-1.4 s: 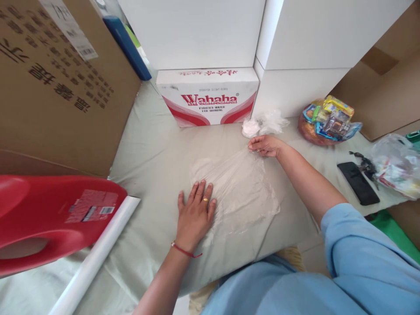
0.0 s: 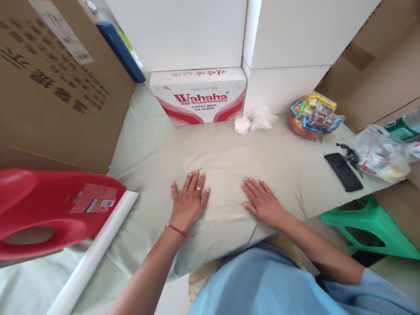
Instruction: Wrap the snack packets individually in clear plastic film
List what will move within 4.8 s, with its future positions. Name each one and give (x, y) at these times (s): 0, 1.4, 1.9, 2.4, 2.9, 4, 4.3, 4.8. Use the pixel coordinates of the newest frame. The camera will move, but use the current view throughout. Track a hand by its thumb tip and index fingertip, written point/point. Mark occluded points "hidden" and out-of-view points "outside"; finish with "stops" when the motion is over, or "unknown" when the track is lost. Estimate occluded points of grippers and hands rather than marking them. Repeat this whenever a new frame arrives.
clear plastic film sheet: (223, 186) (230, 193) stops
white plastic bowl: hidden (139, 123) (184, 140) (184, 121) (271, 191) (286, 143) stops
white snack packet: hidden (148, 115) (179, 122) (185, 121) (190, 120) stops
brown snack packet: hidden (129, 115) (154, 121) (177, 127) (199, 132) stops
dark brown snack packet: (321, 117) (321, 117) (321, 117) (321, 117) (321, 117) (321, 117) (328, 117) (333, 118)
left hand: (207, 188)/(205, 174) (155, 146)/(146, 136) (166, 152)/(166, 153) (174, 142)/(181, 137) (239, 190)/(242, 184) (205, 192)/(205, 179) stops
right hand: (244, 204)/(240, 185) (301, 202)/(300, 194) (302, 201)/(300, 195) (301, 201)/(299, 195) (300, 213)/(290, 206) (309, 130)/(309, 126) (315, 134)/(312, 133) (300, 126)/(294, 125)

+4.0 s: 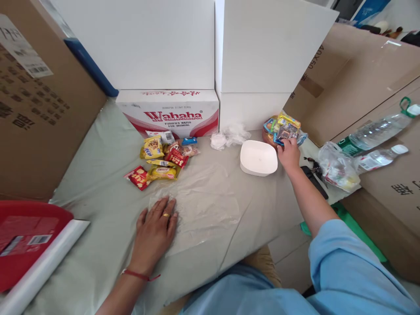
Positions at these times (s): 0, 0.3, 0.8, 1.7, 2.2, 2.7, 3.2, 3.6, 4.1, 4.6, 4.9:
red snack packet: (177, 157) (177, 157) (177, 157) (182, 157) (192, 219) (198, 212) (179, 209) stops
red snack packet: (138, 178) (138, 178) (138, 178) (138, 178) (138, 178) (138, 178) (138, 178) (123, 180) (201, 174) (200, 209) (202, 211)
golden yellow cake packet: (163, 173) (163, 173) (163, 173) (163, 173) (163, 173) (163, 173) (163, 173) (163, 173) (163, 173) (163, 173) (175, 206)
dark brown snack packet: (288, 134) (293, 135) (298, 136) stops
left hand: (175, 214)/(177, 199) (174, 214)/(176, 200) (176, 214)/(175, 200) (181, 218)/(180, 202) (183, 225)/(182, 206) (171, 231)/(174, 211) stops
right hand: (279, 147)/(280, 143) (285, 150)/(283, 149) (269, 143)/(265, 142) (190, 158)/(193, 157) (214, 215)/(205, 217) (212, 212)/(197, 214) (159, 199)/(158, 198) (130, 179)/(127, 180) (202, 170)/(196, 171) (192, 193)/(185, 189) (176, 200)/(165, 204)

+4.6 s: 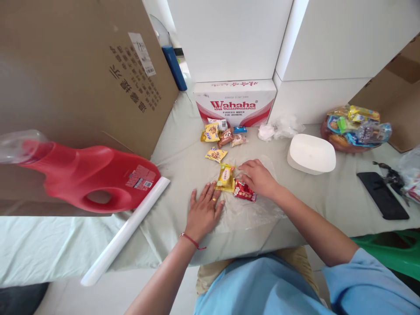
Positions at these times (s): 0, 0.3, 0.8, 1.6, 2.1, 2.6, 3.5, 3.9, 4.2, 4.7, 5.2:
clear plastic film sheet: (249, 199) (249, 199) (249, 199) (249, 199) (249, 199) (249, 199) (252, 198) (245, 190) (249, 190) (253, 191) (249, 195)
red snack packet: (245, 191) (246, 194) (246, 194) (236, 185) (237, 188) (238, 183) (243, 195) stops
golden yellow cake packet: (226, 177) (223, 184) (222, 133) (226, 132) stops
left hand: (221, 202)/(221, 190) (221, 202)/(221, 189) (221, 202)/(222, 187) (221, 202)/(222, 186) (221, 202)/(222, 186) (221, 202)/(222, 187) (209, 228)/(215, 226) (215, 191)/(217, 190) (231, 192)/(226, 194) (240, 190)/(234, 198) (219, 184)/(218, 188)
right hand: (241, 175)/(234, 171) (226, 178)/(218, 180) (231, 145)/(224, 137) (243, 187)/(235, 178) (242, 192)/(235, 182) (243, 190)/(234, 179) (282, 221)/(276, 223) (274, 197)/(271, 201) (276, 202)/(274, 205) (278, 206)/(276, 210) (283, 205)/(280, 208)

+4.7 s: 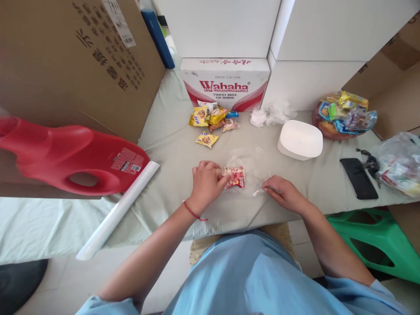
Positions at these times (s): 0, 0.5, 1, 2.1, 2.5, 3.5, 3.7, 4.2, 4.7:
clear plastic film sheet: (241, 175) (238, 178) (234, 181) (231, 174) (238, 174) (238, 176) (244, 174) (239, 177) (236, 165)
red snack packet: (235, 179) (235, 179) (235, 179) (235, 179) (235, 179) (225, 179) (229, 175) (231, 175) (236, 165)
left hand: (230, 173)/(223, 181) (209, 168)/(209, 173) (201, 193)/(220, 187) (201, 178)/(197, 170) (208, 183)/(222, 173) (209, 178)/(208, 178) (222, 178)/(226, 176) (235, 192)/(234, 174) (224, 204)/(228, 193)
right hand: (265, 189)/(263, 192) (270, 188)/(267, 190) (254, 166)/(256, 170) (238, 150)/(237, 147) (227, 155)/(227, 153) (227, 192)/(218, 182) (230, 191)/(220, 183) (256, 180)/(256, 177) (215, 177)/(218, 172)

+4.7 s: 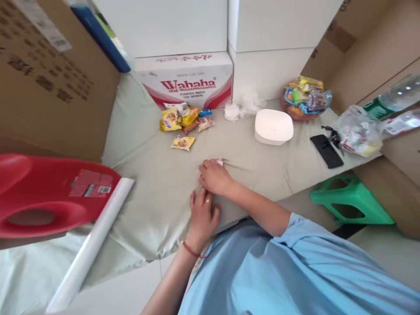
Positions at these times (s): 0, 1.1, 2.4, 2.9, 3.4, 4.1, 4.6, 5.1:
clear plastic film sheet: (219, 163) (253, 157) (264, 128) stops
red snack packet: (219, 163) (253, 161) (264, 128) stops
dark brown snack packet: (316, 101) (316, 101) (317, 101) (321, 101) (329, 103) (277, 132) stops
light blue snack packet: hidden (324, 98) (324, 98) (324, 98) (324, 98) (324, 98) (324, 98) (332, 96)
left hand: (215, 204)/(216, 192) (241, 177)/(238, 174) unknown
right hand: (200, 179)/(202, 174) (262, 151)/(256, 148) (318, 86)/(324, 85) (314, 105)/(323, 100) (323, 109)/(328, 97) (274, 140)/(273, 135) (308, 105)/(304, 105) unknown

